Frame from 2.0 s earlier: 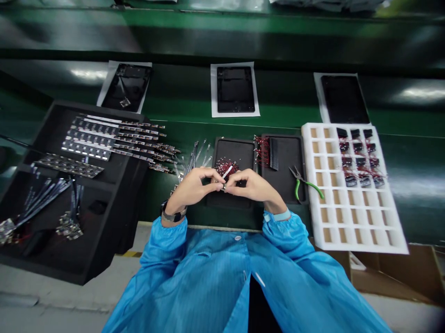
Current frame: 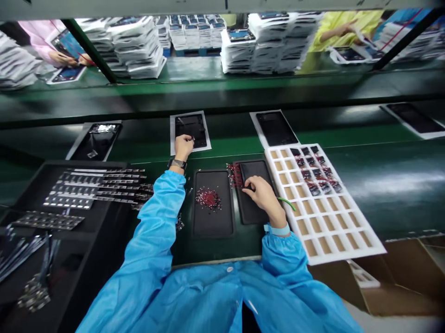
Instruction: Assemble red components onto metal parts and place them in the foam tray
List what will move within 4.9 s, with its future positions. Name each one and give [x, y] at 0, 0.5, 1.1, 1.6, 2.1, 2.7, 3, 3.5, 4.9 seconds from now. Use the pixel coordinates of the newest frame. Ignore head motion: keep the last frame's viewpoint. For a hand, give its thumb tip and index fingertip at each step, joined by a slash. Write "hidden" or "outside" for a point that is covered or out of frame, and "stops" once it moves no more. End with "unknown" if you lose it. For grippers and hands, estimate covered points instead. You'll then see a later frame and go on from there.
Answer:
flex cable with small metal board: [192, 140] [152, 150] stops
flex cable with small metal board: hidden hidden hidden [164, 222] [196, 206] [201, 206] [203, 205] [206, 209] [165, 203]
left hand: [196, 141]/[196, 139] [167, 204]/[168, 199] [165, 238]/[164, 231] [165, 232]/[165, 235] [194, 210]/[192, 207] [200, 208]/[197, 207] [201, 209]/[198, 207] [203, 212]/[202, 211] [161, 213]/[157, 207]
right hand: [244, 188]/[245, 187] [242, 185]/[246, 191] [211, 200]/[212, 201] [204, 205]/[205, 208] [204, 209]/[206, 213] [206, 211]/[206, 214] [206, 211]/[207, 215] [206, 216]/[210, 221] [205, 200]/[204, 198]

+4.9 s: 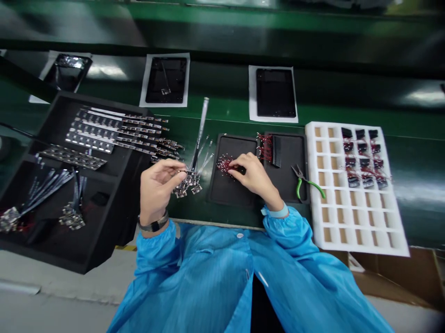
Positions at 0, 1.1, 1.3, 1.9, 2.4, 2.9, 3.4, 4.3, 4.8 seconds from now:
flex cable with small metal board: [193, 165] [196, 168] [202, 168] [225, 176] [225, 176] [227, 179] [250, 136] [217, 98] [217, 98]
left hand: [188, 174]/[184, 167] [193, 162]/[187, 157] [201, 165]/[199, 159] [223, 178]/[225, 176] [223, 179]/[225, 178] [227, 183]/[226, 181] [246, 140]/[250, 129] [208, 149]/[210, 146] [189, 183]/[190, 172]
right hand: [230, 170]/[229, 168] [238, 159]/[236, 160] [234, 165]/[233, 166] [227, 182]/[226, 185] [226, 182]/[226, 185] [226, 185]/[227, 188] [272, 155]/[271, 153] [284, 160]/[282, 159] [251, 166]/[248, 168]

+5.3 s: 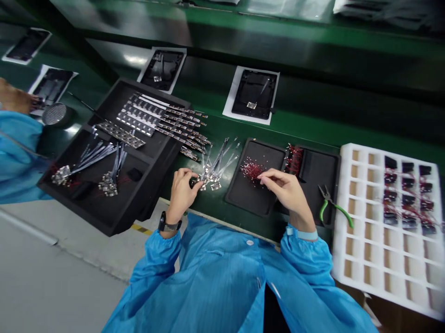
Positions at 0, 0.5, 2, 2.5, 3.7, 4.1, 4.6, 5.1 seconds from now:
flex cable with small metal board: hidden [200, 183] [247, 186] [249, 188] [216, 171] [216, 177] [214, 171] [240, 180]
left hand: [201, 181]/[198, 177] [195, 186]/[193, 184] [248, 188]/[243, 183] [251, 192]/[243, 184] [216, 174]/[213, 168] [213, 169]/[213, 164] [210, 164]/[205, 161] [241, 175]/[241, 174]
right hand: [261, 178]/[258, 179] [256, 180]/[253, 181] [249, 190]/[248, 194] [249, 193]/[248, 196] [247, 169]/[246, 169] [251, 166]/[249, 167] [263, 167]/[262, 167] [249, 177]/[249, 180]

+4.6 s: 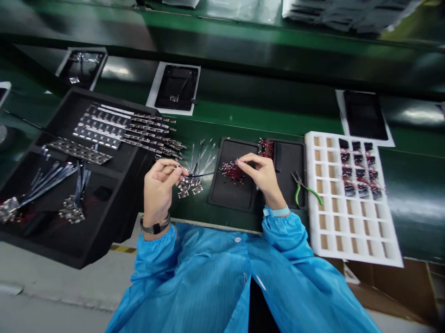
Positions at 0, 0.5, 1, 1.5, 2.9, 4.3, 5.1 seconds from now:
flex cable with small metal board: [190, 175] [218, 179] [223, 180] [224, 182] [219, 177] [301, 88] [355, 97]
left hand: [184, 168]/[180, 166] [217, 174]/[218, 173] [224, 178]/[222, 178] [224, 181]/[221, 180] [219, 169]/[214, 171] [295, 84]/[292, 79] [350, 97]/[352, 96]
right hand: [238, 163]/[237, 163] [225, 175]/[226, 178] [223, 181]/[226, 184] [223, 184]/[224, 185] [232, 174]/[230, 171] [259, 146]/[265, 149] [254, 158]/[251, 161]

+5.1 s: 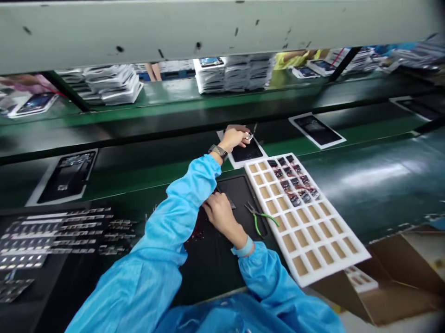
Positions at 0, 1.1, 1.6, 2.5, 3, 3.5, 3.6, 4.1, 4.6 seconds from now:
flex cable with small metal board: [249, 137] [193, 169] stops
flex cable with small metal board: hidden hidden hidden [157, 226] [179, 218] [182, 220] [182, 221] [182, 225] [182, 230]
left hand: [247, 137]/[249, 135] [130, 277]/[131, 273] [135, 278]/[128, 269] [155, 233]/[156, 230] [176, 221]/[176, 219] [179, 222]/[179, 220] [180, 222]/[180, 220] [179, 227]/[179, 225] [181, 231]/[181, 229]
right hand: [201, 205]/[202, 207] [214, 214]/[213, 210] [228, 203]/[229, 200] [180, 223]/[184, 224] [182, 223]/[185, 225] [186, 224]/[187, 228] [187, 224]/[188, 229] [182, 230]/[186, 231] [181, 236]/[186, 235]

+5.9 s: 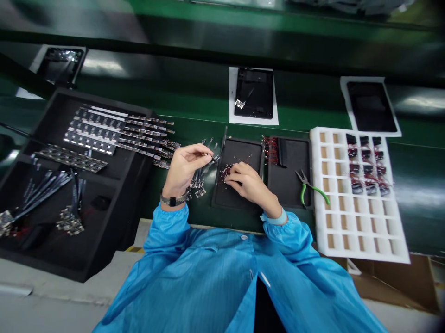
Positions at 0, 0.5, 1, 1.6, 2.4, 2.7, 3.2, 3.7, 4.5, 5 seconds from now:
flex cable with small metal board: [215, 158] [209, 155] [225, 169] [235, 176] [235, 177] [235, 177] [234, 178] [236, 181] [240, 181] [320, 111]
left hand: [213, 158]/[211, 155] [212, 152]/[208, 143] [227, 164]/[226, 159] [235, 174]/[236, 172] [237, 174]/[236, 172] [236, 175]/[235, 173] [236, 175]/[235, 174] [239, 181]/[237, 178] [242, 182]/[239, 180] [321, 113]/[345, 104]
right hand: [227, 180]/[225, 183] [237, 171]/[235, 172] [242, 169]/[240, 175] [236, 178]/[237, 183] [236, 177]/[236, 183] [236, 177]/[236, 183] [236, 177]/[236, 183] [238, 183]/[237, 184] [245, 182]/[241, 180] [280, 167]/[281, 163]

